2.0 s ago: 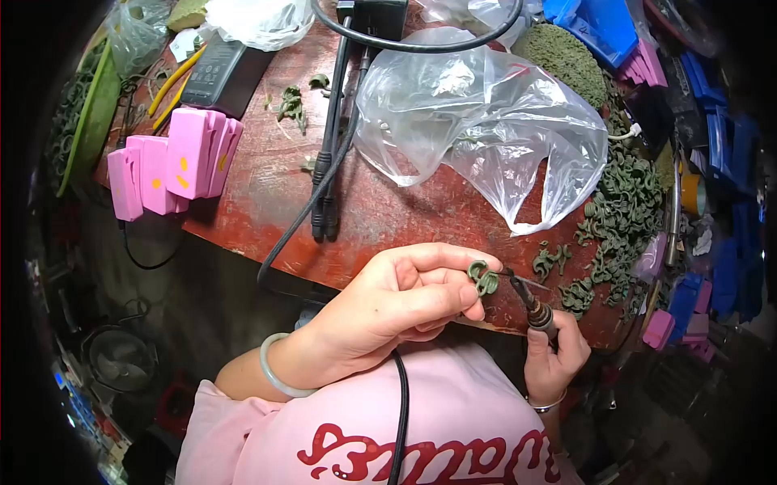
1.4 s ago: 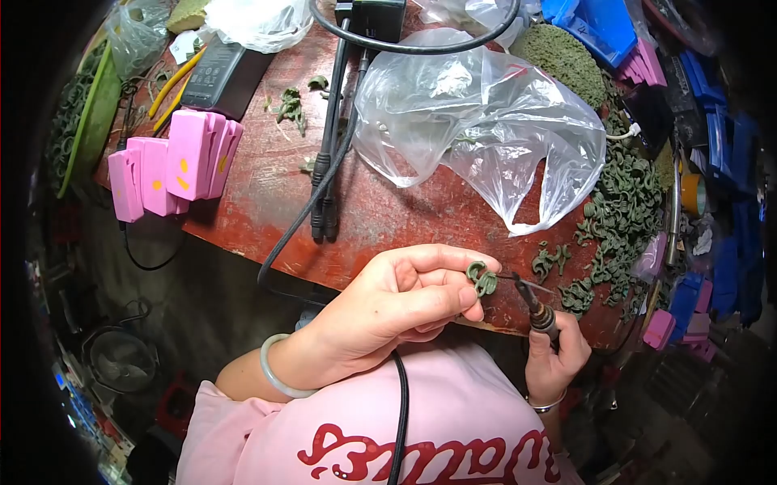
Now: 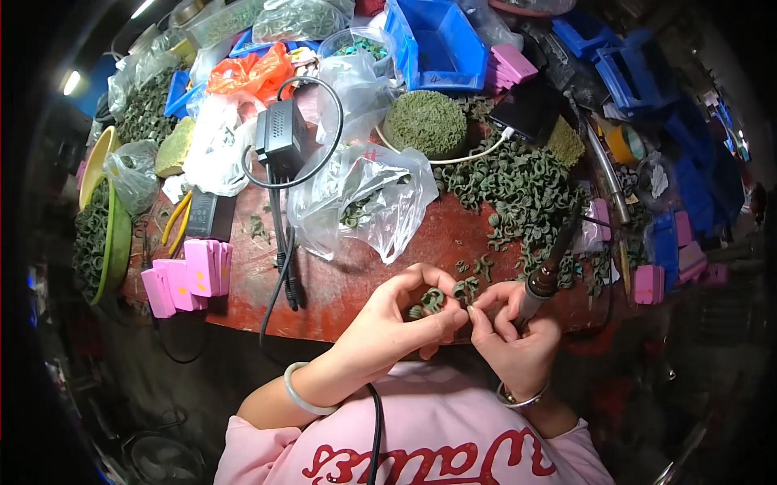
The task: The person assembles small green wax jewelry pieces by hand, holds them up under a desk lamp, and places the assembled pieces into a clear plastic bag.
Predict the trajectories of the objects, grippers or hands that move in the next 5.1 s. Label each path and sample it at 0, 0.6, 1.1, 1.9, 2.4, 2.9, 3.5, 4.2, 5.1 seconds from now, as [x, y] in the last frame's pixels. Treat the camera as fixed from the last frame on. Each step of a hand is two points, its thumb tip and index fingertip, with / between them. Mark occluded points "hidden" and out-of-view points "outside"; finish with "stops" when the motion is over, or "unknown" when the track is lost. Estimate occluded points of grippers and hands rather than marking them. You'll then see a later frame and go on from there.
soldering iron: [544, 279] [534, 287] [570, 217] [534, 222] [520, 220] [493, 217] [557, 233] [519, 250] [540, 255]
green wax jewelry piece: [430, 302] [197, 199] [202, 212] [215, 229] [376, 291] [384, 304] [390, 315] hidden [236, 187]
green wax jewelry piece: [466, 290] [225, 129] [229, 139] [245, 171] [427, 264] [422, 270] [413, 308] hidden [257, 166]
left hand: [460, 316]/[452, 299] [236, 174]/[241, 152] [238, 185]/[234, 134] [255, 211]/[261, 177] [429, 294]/[426, 263] [416, 295]/[430, 280] [423, 327]/[423, 297] [433, 286]/[429, 276] [315, 154]/[296, 119]
right hand: [472, 314]/[501, 312] [486, 313]/[506, 322] [555, 225]/[554, 206] [523, 247]/[518, 230] [469, 267]/[471, 255] [453, 259]/[448, 258] [520, 259]/[538, 256] [520, 270]/[531, 268] [492, 302]/[515, 292]

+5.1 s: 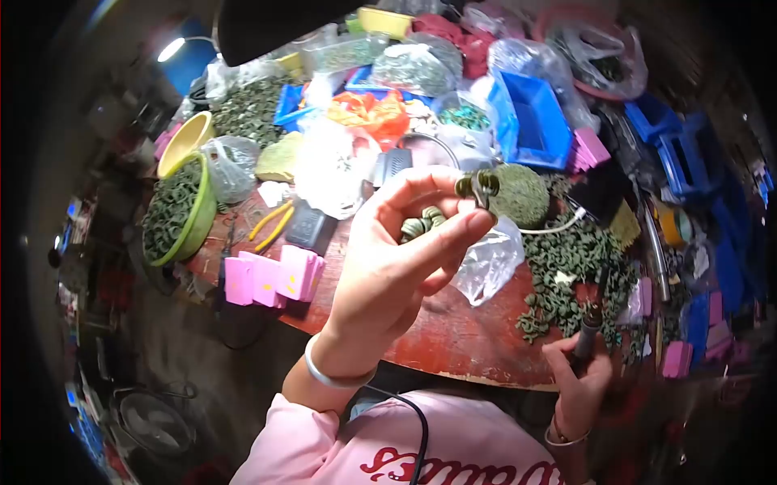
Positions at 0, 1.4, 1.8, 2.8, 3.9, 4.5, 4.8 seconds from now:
soldering iron: [591, 318] [579, 326] [577, 323] [586, 278] [677, 281] [662, 264] [662, 264]
green wax jewelry piece: [413, 228] [344, 185] [342, 191] [498, 341] [527, 319] [504, 327] [516, 305]
green wax jewelry piece: [433, 218] [366, 164] [365, 171] hidden hidden hidden hidden
green wax jewelry piece: [477, 186] [401, 115] [399, 124] hidden hidden hidden hidden
left hand: [482, 224]/[464, 193] [415, 150]/[403, 112] [418, 162]/[396, 116] [525, 346]/[520, 349] [549, 331]/[544, 329] [532, 337]/[528, 338] [550, 310]/[542, 309]
right hand: [548, 350]/[567, 344] [540, 356]/[560, 351] [536, 357]/[559, 348] [571, 306]/[587, 300] [677, 300]/[683, 297] [577, 312]/[584, 296] [582, 307]/[584, 295]

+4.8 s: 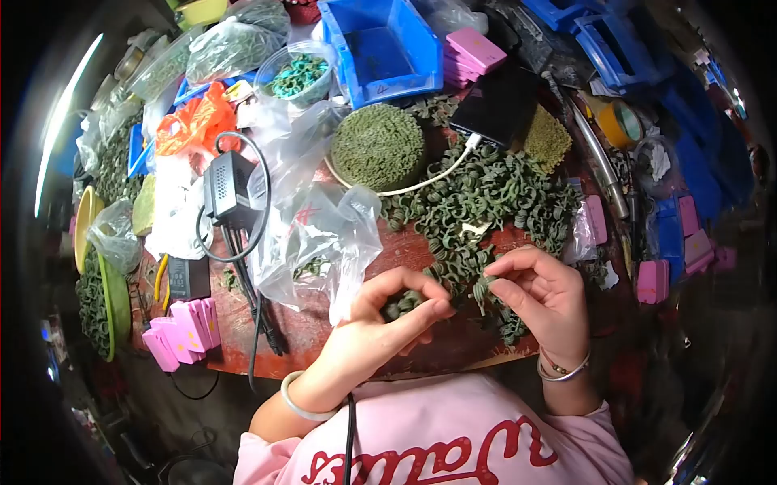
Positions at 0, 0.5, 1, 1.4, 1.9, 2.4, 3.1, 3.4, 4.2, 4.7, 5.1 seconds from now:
green wax jewelry piece: [396, 308] [414, 301] [409, 332] [307, 371] [222, 347] [141, 308] [302, 354] [360, 361] [119, 309] [90, 305] [115, 313]
green wax jewelry piece: [483, 291] [470, 284] [472, 328] [397, 384] [149, 242] [127, 225] [340, 364] [379, 349] [119, 287] [85, 282] [114, 287]
green wax jewelry piece: hidden hidden hidden hidden [435, 375] [439, 371] [454, 324] [418, 333] [114, 240] [72, 240] [111, 252]
left hand: [445, 305]/[437, 300] [459, 305]/[449, 298] [461, 345]/[438, 325] [364, 388]/[353, 361] [161, 298]/[160, 240] [141, 278]/[130, 216] [342, 391]/[349, 337] [412, 373]/[402, 340] [125, 283]/[118, 243] [77, 279]/[89, 231] [127, 320]/[126, 223]
right hand: [496, 282]/[496, 266] [478, 295]/[476, 269] [487, 314]/[476, 316] [420, 362]/[416, 360] [436, 366]/[441, 356] [440, 368]/[445, 352] [462, 336]/[467, 315] [424, 358]/[445, 336] [484, 254]/[475, 238] [492, 263]/[497, 259] [481, 296]/[491, 283]

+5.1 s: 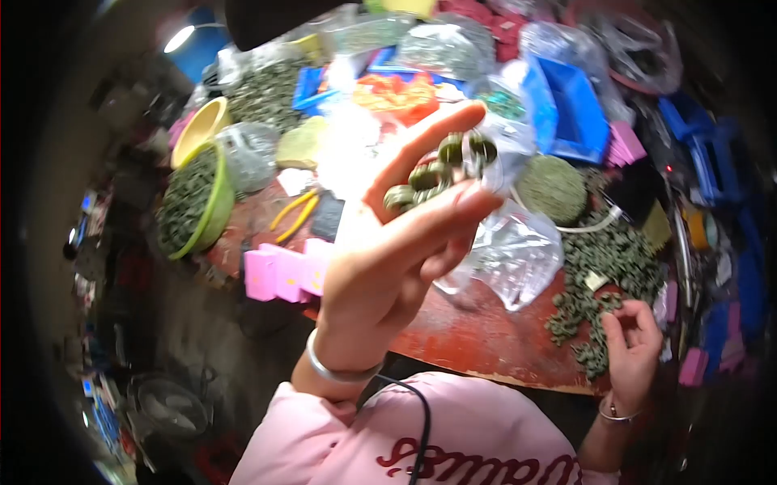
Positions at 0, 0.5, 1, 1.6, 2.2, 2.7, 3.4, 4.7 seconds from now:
green wax jewelry piece: [399, 198] [446, 222] [484, 243] [424, 184] [405, 186] [523, 319] [540, 320] [354, 171]
green wax jewelry piece: hidden [575, 316] [553, 217] [514, 123] [495, 114] [563, 323] hidden hidden
green wax jewelry piece: hidden hidden hidden hidden hidden [601, 307] [588, 325] [448, 96]
left hand: [477, 209]/[473, 140] [565, 326]/[566, 312] [550, 243]/[545, 218] [526, 163]/[502, 115] [522, 156]/[472, 87] [537, 336]/[560, 300] [578, 340]/[575, 328] [462, 131]/[431, 84]
right hand: [606, 318]/[615, 311] [576, 334]/[578, 325] [584, 320]/[599, 299] [584, 315]/[596, 295] [596, 319]/[602, 302] [601, 316]/[610, 303] [589, 331]/[603, 308] [595, 313]/[598, 305]

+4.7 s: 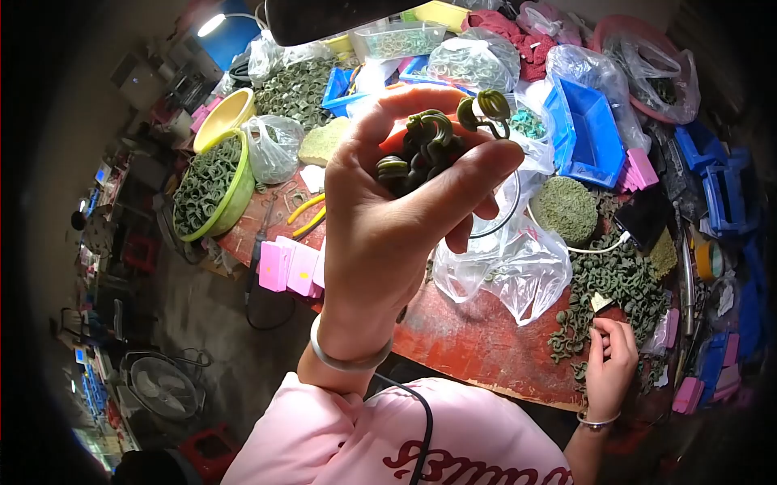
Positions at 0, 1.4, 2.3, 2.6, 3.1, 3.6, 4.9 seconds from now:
clear plastic bag: [507, 269] [507, 269] [507, 269] [507, 269] [507, 269] [507, 269] [533, 277]
green wax jewelry piece: hidden [561, 370] [601, 292] [564, 207] [534, 117] [530, 112] hidden
left hand: [494, 144]/[469, 100] [550, 365]/[544, 361] [581, 312]/[580, 297] [557, 233]/[557, 236] [538, 158]/[536, 161] [529, 145]/[536, 152] [526, 232]/[527, 229]
right hand: [598, 333]/[601, 324] [572, 372]/[575, 361] [602, 317]/[596, 309] [594, 287]/[590, 272] [646, 307]/[658, 293] [637, 310]/[649, 297] [570, 317]/[561, 322]

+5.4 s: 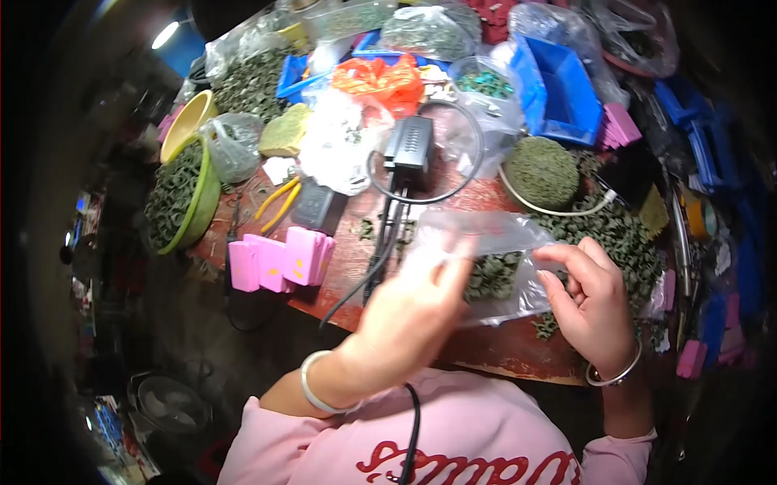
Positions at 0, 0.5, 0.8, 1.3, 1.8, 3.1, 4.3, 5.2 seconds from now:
green wax jewelry piece: hidden hidden hidden hidden [644, 266] [354, 10] [460, 123] hidden
left hand: [455, 301]/[470, 244] [464, 320]/[470, 268] [435, 283]/[445, 266] [505, 306]/[507, 299] [524, 306]/[524, 300] [361, 47]/[338, 40] [448, 149]/[460, 105] [480, 289]/[497, 302]
right hand: [548, 287]/[546, 257] [505, 293]/[507, 242] [641, 267]/[650, 249] [636, 262]/[647, 245] [640, 273]/[649, 268] [626, 293]/[638, 279] [632, 291]/[644, 281] [735, 365]/[730, 362]

